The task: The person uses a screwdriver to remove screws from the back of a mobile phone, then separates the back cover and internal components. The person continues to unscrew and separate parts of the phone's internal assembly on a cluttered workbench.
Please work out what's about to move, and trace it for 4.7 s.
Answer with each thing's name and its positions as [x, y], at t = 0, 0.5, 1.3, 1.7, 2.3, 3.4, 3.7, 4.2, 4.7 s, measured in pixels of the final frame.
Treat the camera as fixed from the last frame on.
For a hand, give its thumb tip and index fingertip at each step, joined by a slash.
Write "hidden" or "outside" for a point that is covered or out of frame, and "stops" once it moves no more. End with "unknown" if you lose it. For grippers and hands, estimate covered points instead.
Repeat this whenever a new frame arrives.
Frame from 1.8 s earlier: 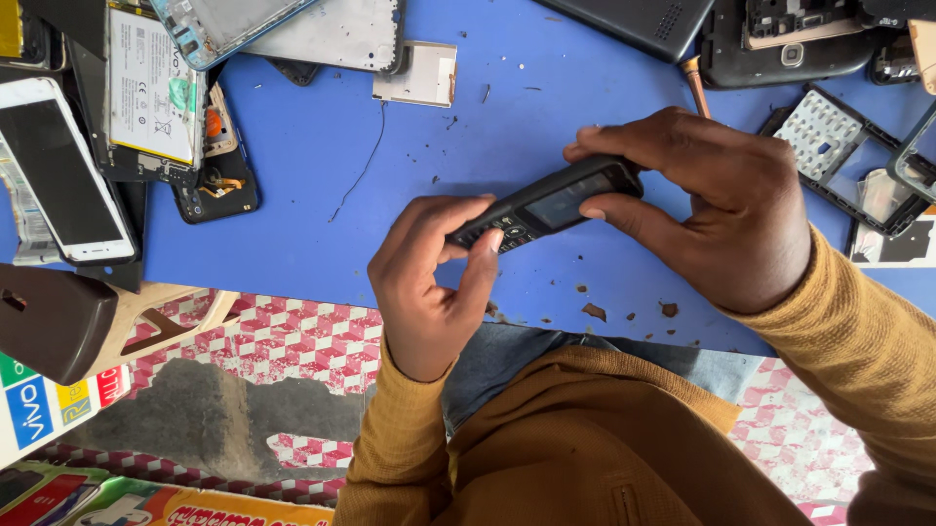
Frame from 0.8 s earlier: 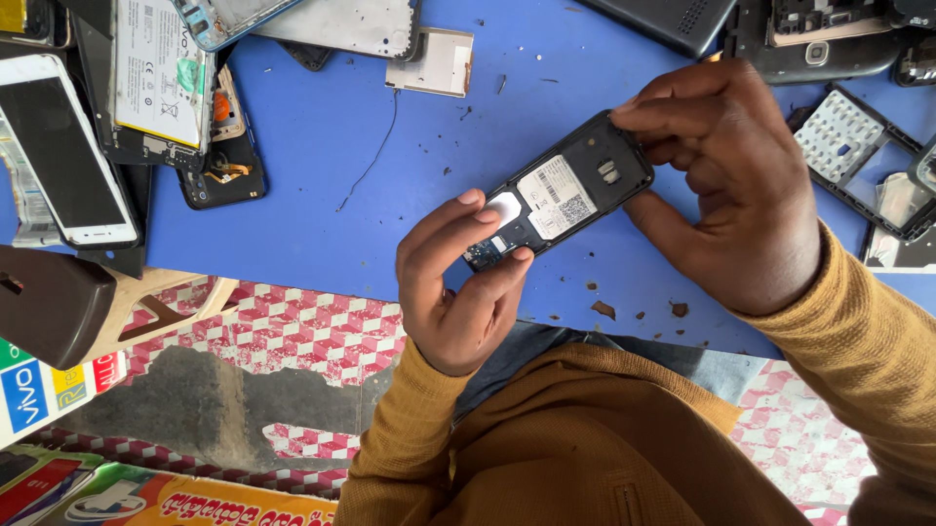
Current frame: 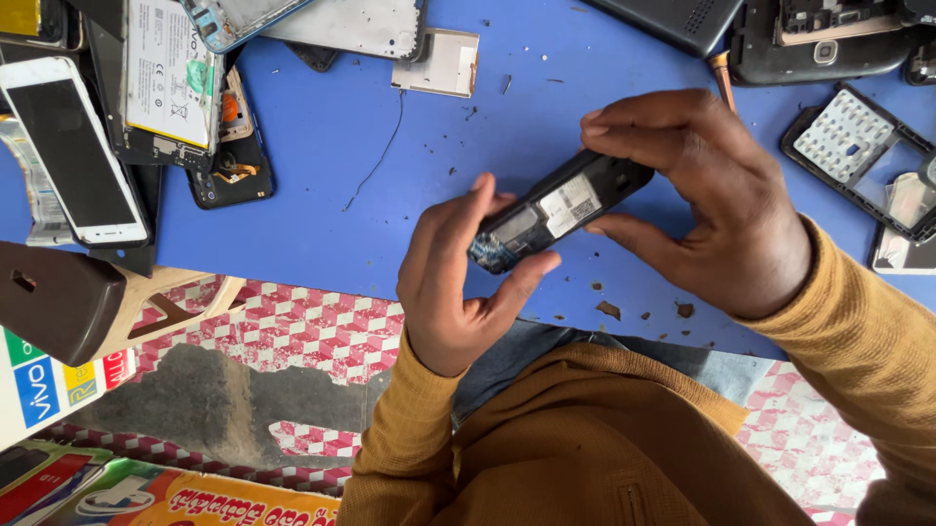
black keypad phone: [560, 207] [566, 218] [552, 238] [542, 227] [529, 225] [560, 219] stops
copper precision screwdriver: [724, 85] [724, 85] [724, 85] [724, 85] [704, 133] [686, 145] stops
left hand: [554, 251]/[483, 178] [543, 242]/[535, 223] [528, 289]/[566, 180] [509, 258]/[554, 208] [491, 230]/[513, 178] [583, 252]/[548, 162] stops
right hand: [588, 229]/[591, 138] [596, 212]/[608, 131] [562, 253]/[614, 201] [604, 185]/[638, 179] [712, 164]/[724, 148] [631, 174]/[658, 155] [628, 178]/[658, 159] [630, 180]/[661, 158] [629, 187]/[651, 132]

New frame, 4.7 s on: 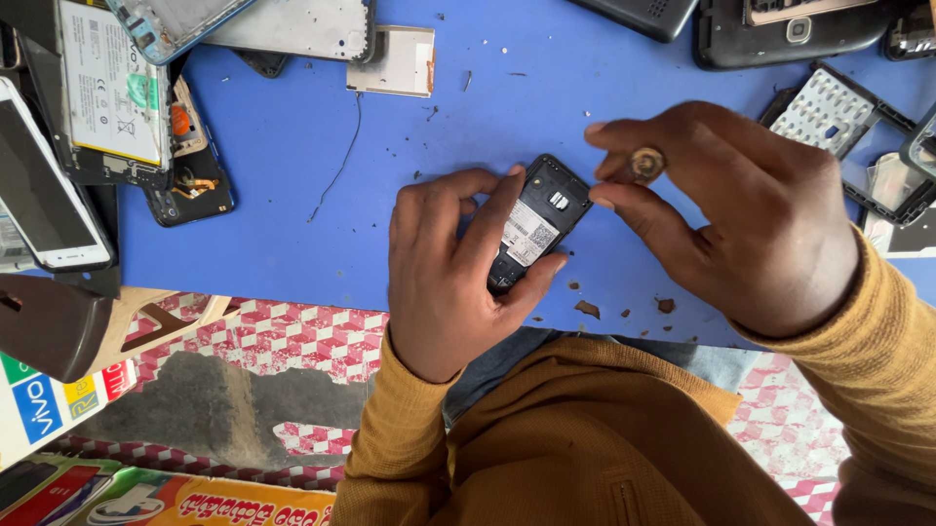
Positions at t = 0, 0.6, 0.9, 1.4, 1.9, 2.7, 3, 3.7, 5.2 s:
copper precision screwdriver: [632, 172] [621, 187] [616, 194] [606, 207] [642, 161] [695, 92] [721, 84] [711, 42] [730, 18]
right hand: [598, 194]/[615, 137] [613, 226]/[631, 207] [591, 231]/[619, 201] [590, 224]/[605, 181] [583, 214]/[596, 176] [734, 78]/[756, 25] [745, 30]/outside [678, 67]/[730, 12] [780, 34]/[718, 38]

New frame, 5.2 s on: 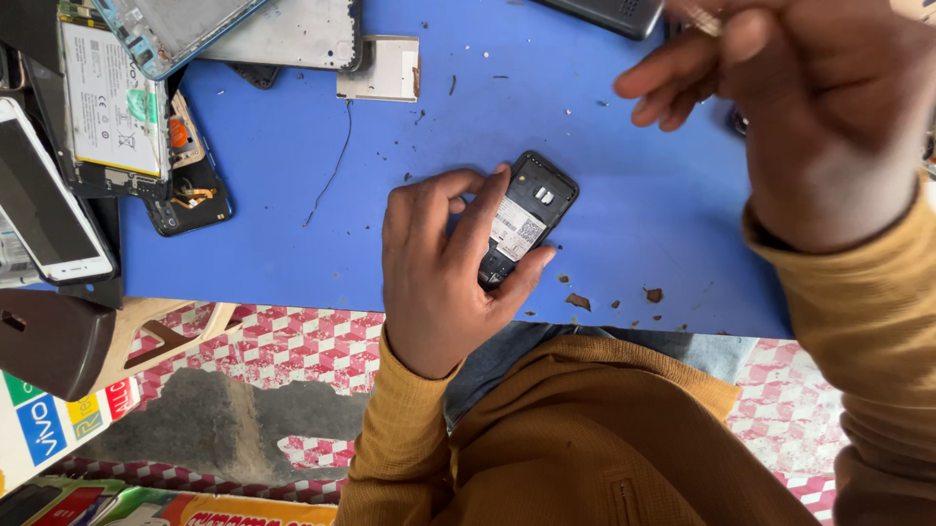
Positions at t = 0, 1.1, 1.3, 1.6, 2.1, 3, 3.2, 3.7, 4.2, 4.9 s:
black keypad phone: [519, 221] [529, 223] [532, 222] [531, 223] [528, 224] [526, 225] [525, 226] [521, 234] [506, 217] [510, 190]
copper precision screwdriver: [702, 19] [701, 121] [671, 130] [663, 138] [637, 156] [619, 177] [579, 172] [581, 168] [590, 172] hidden
left hand: [548, 247]/[501, 168] [551, 258]/[530, 191] [553, 257]/[532, 190] [554, 260]/[531, 190] [552, 262]/[527, 192] [553, 265]/[524, 194] [551, 264]/[524, 194] [549, 269]/[522, 197] [517, 254]/[527, 196] [569, 252]/[514, 218]
right hand: [747, 31]/[692, 38] [658, 125]/[663, 112] [618, 152]/[669, 122] [605, 159]/[659, 129] [580, 174]/[621, 126] [576, 192]/[612, 147] [585, 185]/[602, 148] [593, 163]/[613, 146] [580, 182]/[615, 153] [580, 251]/[623, 220]

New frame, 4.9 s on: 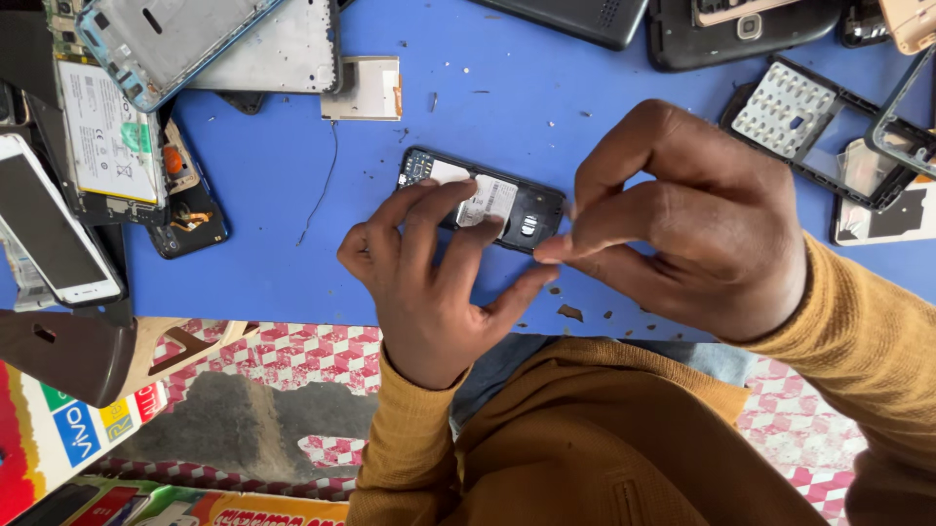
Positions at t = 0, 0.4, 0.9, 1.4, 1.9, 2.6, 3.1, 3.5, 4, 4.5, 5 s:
black keypad phone: [481, 200] [478, 201] [465, 198] [460, 200] [464, 200] [461, 199] [458, 205] stops
copper precision screwdriver: hidden hidden hidden [539, 245] hidden hidden [522, 240] [523, 238] [524, 236] [513, 231] [526, 221]
left hand: [544, 260]/[486, 229] [544, 251]/[482, 238] [534, 247]/[471, 227] [532, 248]/[466, 240] [541, 251]/[470, 231] [535, 249]/[471, 234] [537, 255]/[471, 233] [533, 255]/[467, 241] stops
right hand: [541, 267]/[577, 238] [545, 238]/[558, 204] [530, 266]/[530, 227] [515, 263]/[525, 221] [540, 222]/[526, 225] [522, 269]/[526, 230] [531, 262]/[526, 225] [521, 263]/[522, 223] [525, 255]/[520, 215] [530, 248]/[517, 206] [531, 257]/[514, 247]

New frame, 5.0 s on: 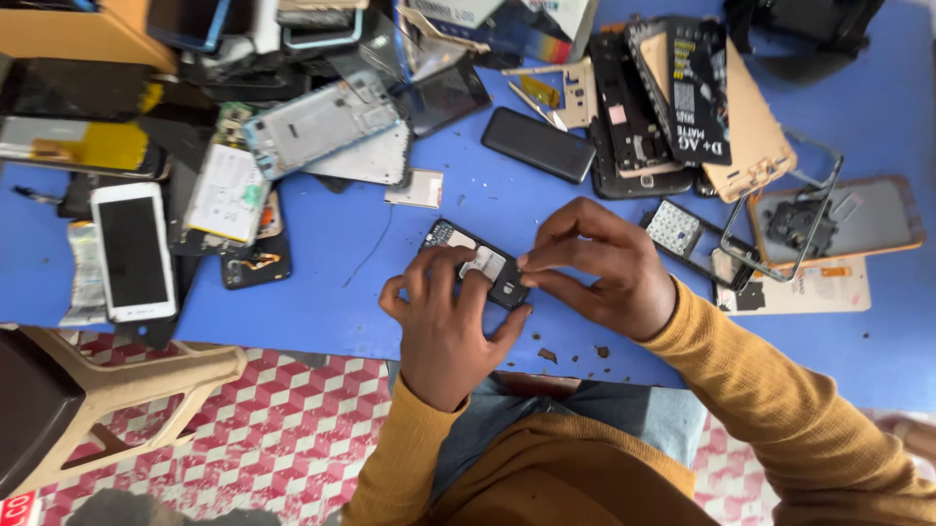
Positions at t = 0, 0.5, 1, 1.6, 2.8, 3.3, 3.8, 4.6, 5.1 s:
black keypad phone: [477, 263] [476, 270] [470, 269] [473, 268] [491, 282] [492, 278] [475, 262] stops
copper precision screwdriver: [533, 256] [541, 250] [522, 250] [528, 236] [526, 243] [523, 250] stops
left hand: [525, 309]/[481, 291] [522, 318]/[479, 294] [518, 316]/[472, 295] [523, 312]/[475, 294] [528, 285]/[523, 232] [540, 262]/[508, 250] [518, 307]/[496, 271] [525, 304]/[490, 270] [523, 302]/[485, 274]
right hand: [533, 284]/[528, 266] [529, 266]/[535, 236] [523, 270]/[518, 238] [530, 265]/[528, 250] [541, 267]/[526, 249] [525, 277]/[522, 251] [528, 269]/[519, 250] [522, 267]/[504, 245] [515, 271]/[502, 247]

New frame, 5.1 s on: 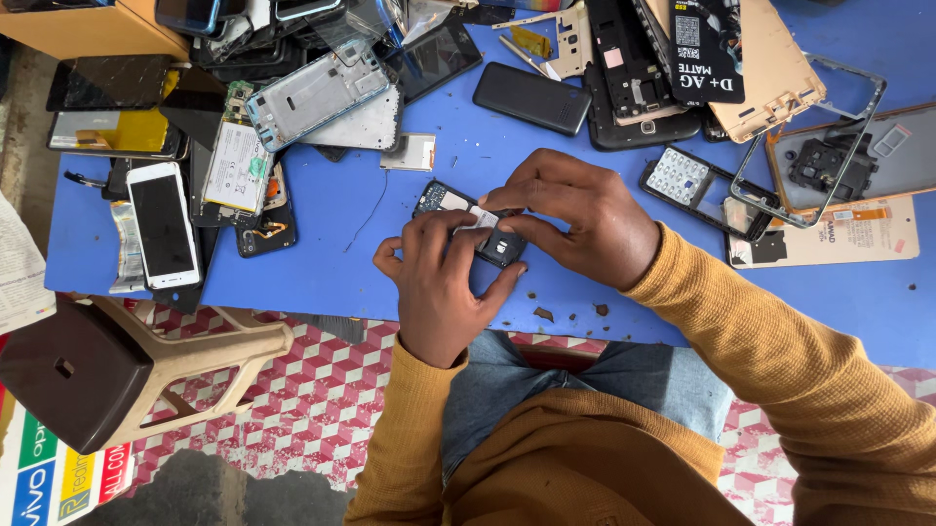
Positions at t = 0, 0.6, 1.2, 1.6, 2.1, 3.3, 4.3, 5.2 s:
copper precision screwdriver: [507, 213] hidden hidden hidden hidden [504, 215] [527, 196] [532, 174]
right hand: [507, 231]/[490, 205] [519, 218]/[506, 200] [517, 235]/[504, 211] [521, 220]/[507, 203] [522, 213]/[507, 203] [513, 238]/[510, 218] [519, 217]/[522, 189] [548, 197]/[542, 176]

